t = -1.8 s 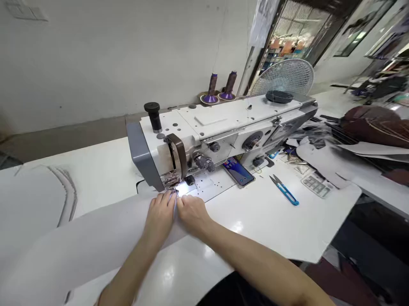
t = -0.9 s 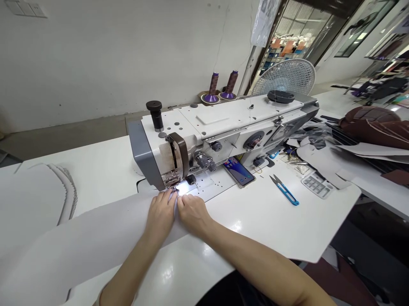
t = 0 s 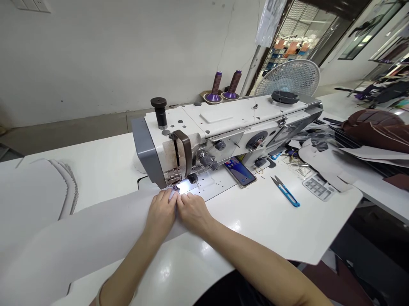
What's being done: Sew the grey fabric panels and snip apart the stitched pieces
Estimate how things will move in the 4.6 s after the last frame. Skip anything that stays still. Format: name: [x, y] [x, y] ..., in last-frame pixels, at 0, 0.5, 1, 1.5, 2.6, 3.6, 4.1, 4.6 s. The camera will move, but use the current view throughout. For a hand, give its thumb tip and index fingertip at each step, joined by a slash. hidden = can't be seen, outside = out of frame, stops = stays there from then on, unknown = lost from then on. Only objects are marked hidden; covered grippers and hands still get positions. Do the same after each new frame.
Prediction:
grey fabric panel: [96, 237] [96, 232] [94, 229] [100, 192] [109, 176] [110, 169] [106, 185] [104, 185]
left hand: [173, 200]/[178, 195] [173, 202]/[176, 194] [171, 202]/[174, 192] [164, 199]/[171, 189] [170, 201]/[174, 196] [165, 199]/[172, 190] [164, 201]/[166, 200] [160, 204]/[166, 205]
right hand: [182, 204]/[179, 203] [180, 203]/[178, 203] [180, 198]/[179, 200] [183, 202]/[179, 199] [182, 203]/[179, 202] [182, 201]/[179, 202] [182, 199]/[182, 203] [177, 197]/[176, 199]

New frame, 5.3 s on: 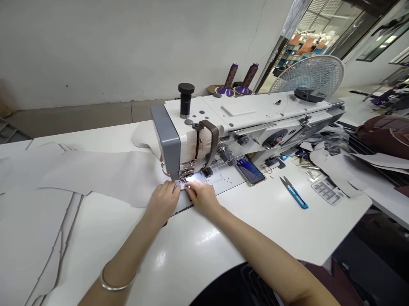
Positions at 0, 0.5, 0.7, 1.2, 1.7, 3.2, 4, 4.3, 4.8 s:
grey fabric panel: [116, 173] [118, 174] [118, 175] [117, 174] [116, 175] [125, 169] [172, 263] [186, 278] [180, 271]
left hand: [176, 191]/[179, 191] [178, 191]/[183, 189] [178, 191]/[183, 188] [176, 190]/[181, 187] [177, 190]/[182, 186] [160, 178]/[162, 180] outside/[218, 305] [186, 219]/[192, 217] [180, 196]/[188, 189]
right hand: [187, 187]/[185, 187] [188, 186]/[186, 188] [190, 188]/[189, 191] [189, 193]/[186, 190] [189, 193]/[185, 189] [189, 191]/[189, 192] [188, 189]/[189, 193] [193, 197]/[189, 197] [191, 196]/[188, 196]

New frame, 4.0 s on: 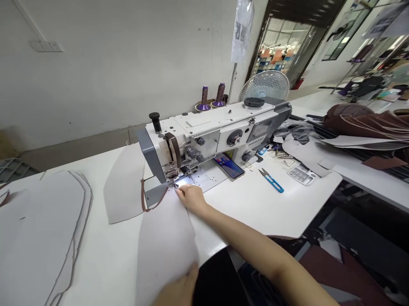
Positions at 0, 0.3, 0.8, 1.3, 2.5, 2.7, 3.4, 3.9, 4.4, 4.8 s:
grey fabric panel: [166, 251] [179, 263] [175, 261] [177, 255] [179, 247] [179, 245] [178, 241] [176, 231] [170, 220] [163, 209]
left hand: [196, 304]/[205, 278] [174, 212]/[180, 211] [172, 198]/[178, 191] [171, 195]/[176, 189] stops
right hand: [177, 191]/[179, 194] [182, 197]/[180, 198] [181, 197]/[179, 198] [181, 197]/[179, 198] [181, 197]/[178, 197] [180, 197]/[178, 197] [180, 198]/[178, 199] [179, 197]/[177, 198] [179, 197]/[177, 198] [182, 195]/[181, 197]

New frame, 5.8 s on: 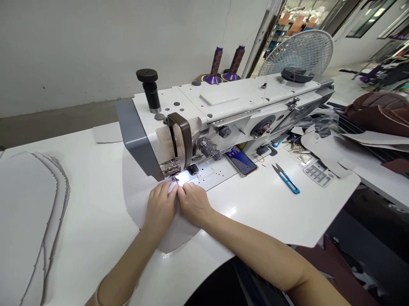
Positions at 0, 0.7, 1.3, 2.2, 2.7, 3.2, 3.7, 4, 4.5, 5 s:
grey fabric panel: [147, 196] [142, 187] [137, 180] [137, 175] [133, 166] [127, 157] [125, 157] [121, 159] [129, 142] [128, 149]
left hand: [172, 194]/[177, 186] [170, 191]/[176, 183] [170, 192]/[175, 184] [173, 193]/[176, 190] [163, 190]/[171, 180] [165, 189]/[170, 181] [168, 189]/[170, 180] [155, 188]/[156, 178] [156, 167]/[159, 164] unknown

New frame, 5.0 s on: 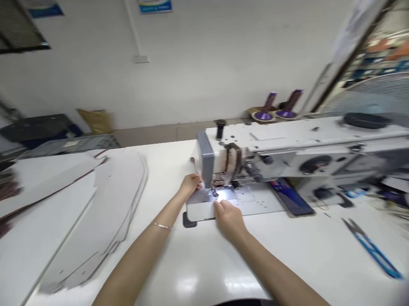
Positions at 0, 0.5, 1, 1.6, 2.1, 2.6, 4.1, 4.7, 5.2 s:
grey fabric panel: [102, 217] [99, 212] [145, 201] [147, 210] [154, 205] [152, 206] [151, 204] [155, 190] [159, 182]
right hand: [217, 208]/[216, 211] [214, 210]/[213, 212] [202, 207]/[205, 221] [220, 208]/[218, 210] [220, 207]/[220, 211] [220, 209]/[217, 210] stops

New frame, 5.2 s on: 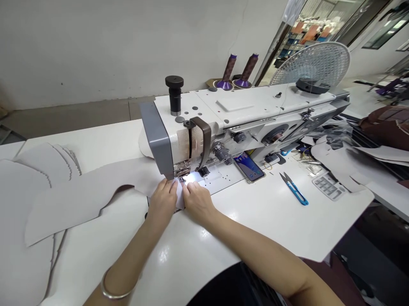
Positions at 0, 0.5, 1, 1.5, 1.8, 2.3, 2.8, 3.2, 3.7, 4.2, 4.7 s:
grey fabric panel: [99, 189] [100, 184] [103, 180] [103, 181] [111, 175] [114, 177] [115, 177] [115, 177] [114, 177] [113, 173] [98, 218]
left hand: [174, 191]/[178, 183] [178, 196]/[181, 187] [173, 193]/[179, 184] [173, 190]/[176, 182] [173, 193]/[175, 189] [174, 188]/[180, 186] [174, 189]/[180, 187] [172, 190]/[180, 185] [170, 189]/[179, 183] [159, 186]/[166, 179] unknown
right hand: [189, 194]/[185, 195] [188, 196]/[185, 196] [188, 194]/[184, 193] [188, 192]/[185, 193] [187, 189]/[184, 190] [186, 185]/[185, 188] [188, 192]/[184, 192] [187, 191]/[184, 190] [186, 190]/[184, 190] stops

